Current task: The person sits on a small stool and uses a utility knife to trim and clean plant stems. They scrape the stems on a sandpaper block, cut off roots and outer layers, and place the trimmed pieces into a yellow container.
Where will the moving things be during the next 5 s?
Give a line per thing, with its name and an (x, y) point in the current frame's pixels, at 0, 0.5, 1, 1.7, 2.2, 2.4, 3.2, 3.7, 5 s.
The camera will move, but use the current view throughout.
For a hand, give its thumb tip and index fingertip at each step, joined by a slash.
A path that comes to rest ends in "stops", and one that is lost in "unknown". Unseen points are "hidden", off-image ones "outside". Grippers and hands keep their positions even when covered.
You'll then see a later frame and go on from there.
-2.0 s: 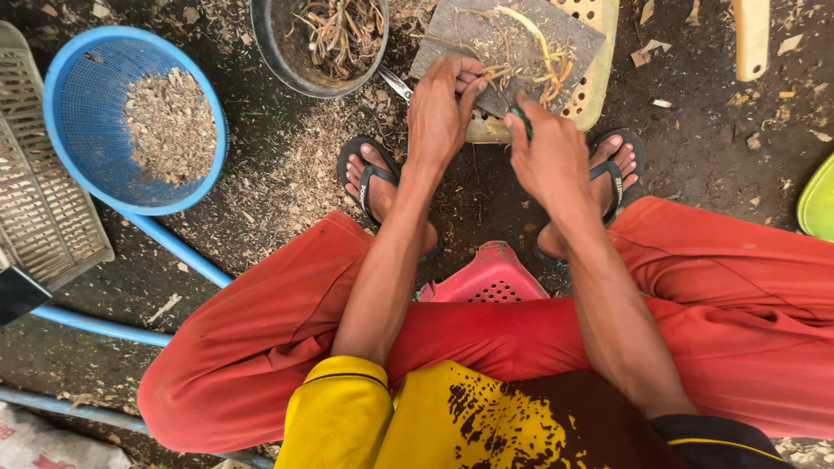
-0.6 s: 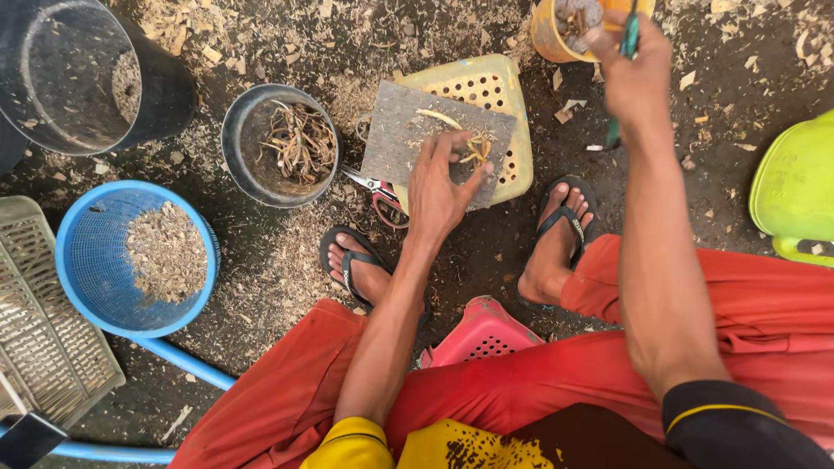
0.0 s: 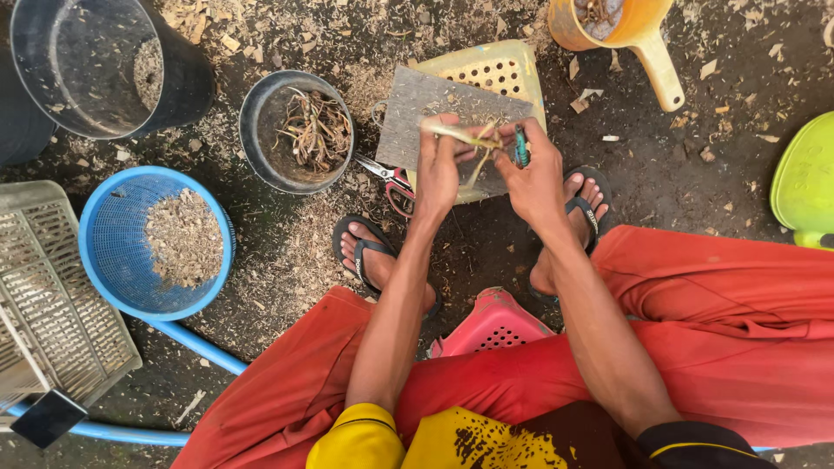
plant stem with pale curved shoot: (472, 138) (468, 136) (471, 140) (465, 137) (461, 146) (463, 156) (465, 143) (459, 138) (469, 147)
left hand: (455, 138)/(455, 116) (470, 145)/(472, 127) (469, 144)/(458, 125) (474, 146)/(462, 129) (467, 156)/(459, 142) (468, 167)/(458, 149) (472, 145)/(468, 142) (466, 133)/(463, 130) (465, 157)/(460, 142)
right hand: (497, 152)/(507, 135) (503, 141)/(507, 129) (479, 144)/(494, 127) (483, 140)/(503, 113) (502, 150)/(503, 137) (489, 156)/(501, 143) (487, 152)/(506, 122) (495, 153)/(506, 111) (499, 142)/(499, 126)

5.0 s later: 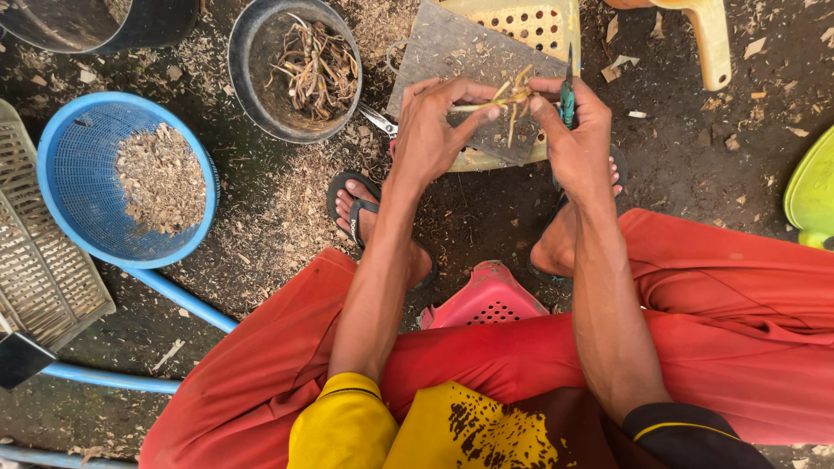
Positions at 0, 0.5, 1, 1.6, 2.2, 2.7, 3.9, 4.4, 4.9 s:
green utility knife: (567, 100) (527, 132) (526, 130) (527, 133) (536, 124) (534, 116) (523, 120) (517, 112) (503, 99)
plant stem with pale curved shoot: (500, 102) (482, 85) (483, 86) (489, 88) (494, 89) (495, 75) (487, 95) (477, 89) (475, 83)
left hand: (496, 114)/(492, 95) (477, 90)/(471, 85) (481, 93)/(473, 83) (484, 98)/(480, 84) (491, 96)/(489, 84) (485, 90)/(483, 74) (483, 102)/(483, 87) (475, 94)/(475, 81) (471, 93)/(468, 80)
right hand: (535, 100)/(537, 81) (512, 133)/(515, 119) (512, 131)/(516, 110) (509, 133)/(517, 105) (521, 119)/(527, 97) (520, 120)/(530, 88) (515, 120)/(525, 93) (510, 111)/(518, 84) (502, 107)/(514, 79)

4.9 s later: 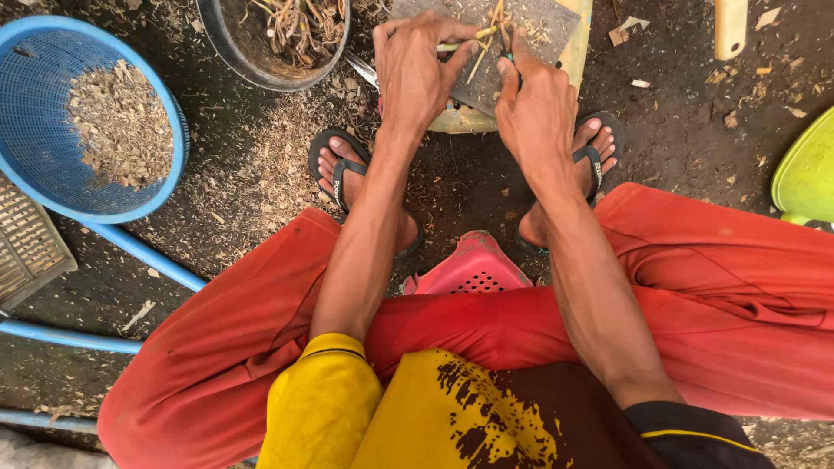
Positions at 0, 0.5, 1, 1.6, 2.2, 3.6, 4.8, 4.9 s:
green utility knife: (508, 57) (513, 71) (511, 77) (499, 59) (514, 78) (487, 68) (513, 71) (512, 72)
plant stem with pale curved shoot: (480, 35) (484, 37) (477, 43) (472, 44) (469, 54) (466, 47) (450, 54) (451, 53)
left hand: (475, 46)/(472, 31) (478, 46)/(472, 31) (476, 59)/(466, 33) (471, 51)/(464, 38) (456, 71)/(452, 41) (453, 65)/(446, 34) (441, 74)/(437, 37) (439, 76)/(437, 39)
right hand: (506, 65)/(521, 35) (511, 80)/(524, 44) (503, 80)/(515, 46) (495, 68)/(511, 25) (505, 79)/(519, 46) (483, 81)/(496, 41) (508, 82)/(521, 45) (498, 77)/(514, 36)

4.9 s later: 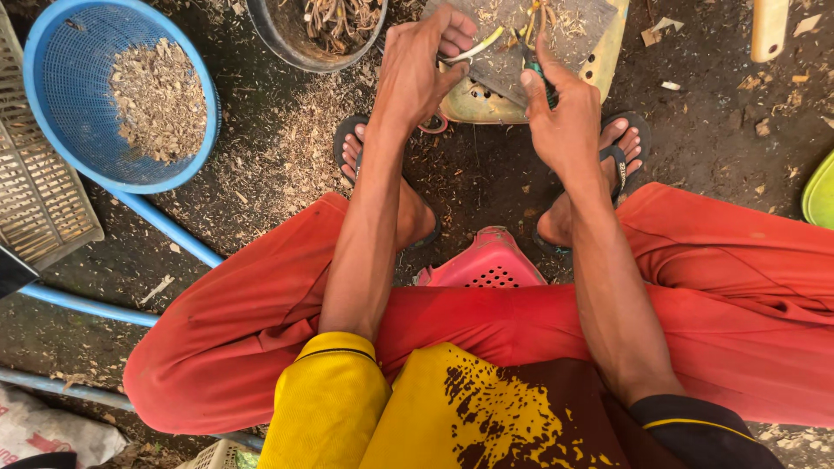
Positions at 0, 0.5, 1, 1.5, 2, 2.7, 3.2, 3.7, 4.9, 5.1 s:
green utility knife: (537, 69) (564, 78) (592, 76) (605, 36) (542, 31) (567, 52) (564, 41) (598, 38) (625, 60) (595, 58)
plant stem with pale curved shoot: (478, 48) (511, 69) (521, 77) (498, 22) (490, 24) (535, 20) (535, 6) outside outside outside
left hand: (465, 70)/(466, 33) (482, 89)/(489, 53) (508, 77)/(518, 55) (503, 32)/(509, 23) (488, 31)/(493, 27) (528, 40)/(531, 29) (525, 25)/(529, 13) (533, 12)/outside outside outside
right hand: (523, 73)/(541, 34) (522, 79)/(532, 54) (546, 80)/(550, 68) (555, 38)/(570, 26) (519, 62)/(546, 19) (539, 56)/(547, 33) (537, 50)/(545, 15) (575, 32)/(582, 7) (613, 20)/(609, 14) (569, 33)/(565, 22)

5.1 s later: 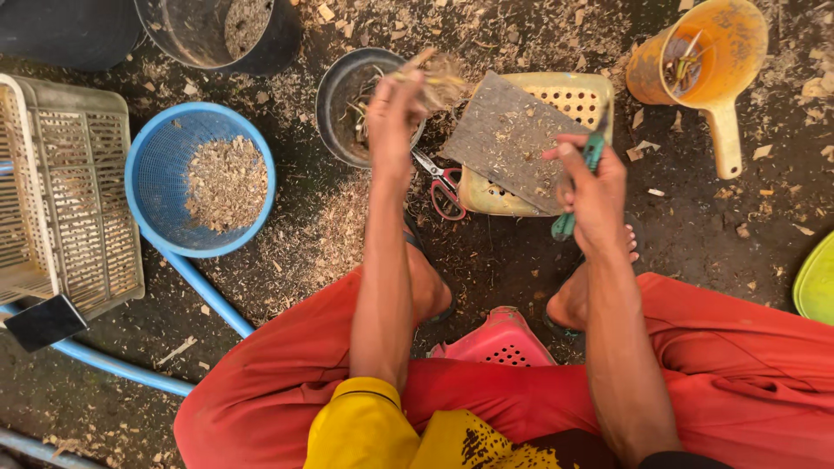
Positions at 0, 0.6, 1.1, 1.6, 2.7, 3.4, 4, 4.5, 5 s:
green utility knife: (585, 167) (605, 171) (593, 161) (597, 161) (638, 161) (622, 161) (621, 160) (647, 156) (651, 155)
plant stem with dry brown roots: (427, 82) (543, 142) (534, 139) (544, 148) (559, 139) (551, 137) (557, 132) (556, 126) (582, 137)
left hand: (417, 81)/(423, 89) (531, 155)/(534, 132) (535, 153)/(517, 124) (529, 158)/(535, 141) (564, 156)/(561, 131) (553, 137)/(544, 114) (530, 113)/(551, 128) (541, 122)/(551, 129) (551, 126)/(577, 130)
right hand: (564, 149)/(561, 141) (583, 149)/(581, 144) (563, 151)/(567, 138) (560, 154)/(570, 142) (588, 153)/(600, 142) (581, 153)/(587, 136) (580, 148)/(584, 141) (608, 140)/(616, 127) (612, 136)/(621, 130)

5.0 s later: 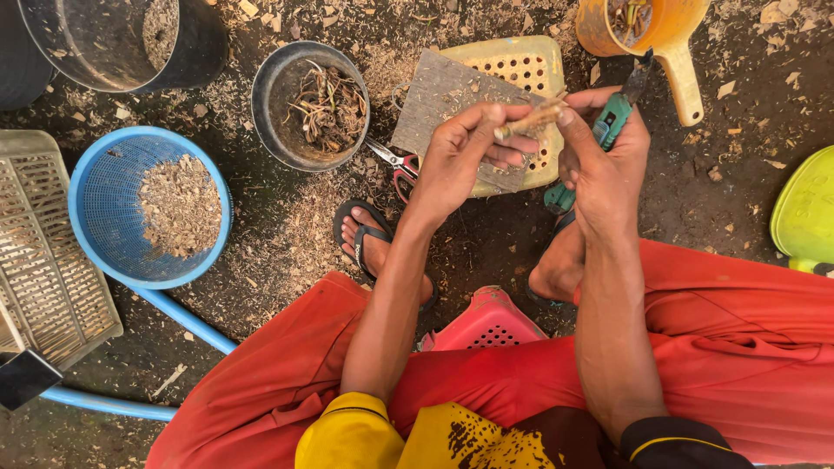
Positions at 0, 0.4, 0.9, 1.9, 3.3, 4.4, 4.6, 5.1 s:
green utility knife: (607, 128) (601, 131) (584, 139) (601, 136) (498, 180) (495, 149) (491, 146) (484, 138)
plant stem with dry brown roots: (532, 117) (511, 94) (499, 100) (516, 98) (465, 118) (470, 125) stops
left hand: (495, 111)/(527, 108) (502, 122)/(470, 69) (503, 120)/(495, 99) (513, 135)/(478, 70) (464, 126)/(448, 122) (474, 136)/(456, 125) stops
right hand: (563, 112)/(573, 103) (563, 114)/(560, 102) (533, 139)/(541, 122) (576, 121)/(575, 124) (502, 142)/(476, 140) (494, 146)/(495, 141) (492, 146)/(495, 134) (487, 147)/(498, 152)

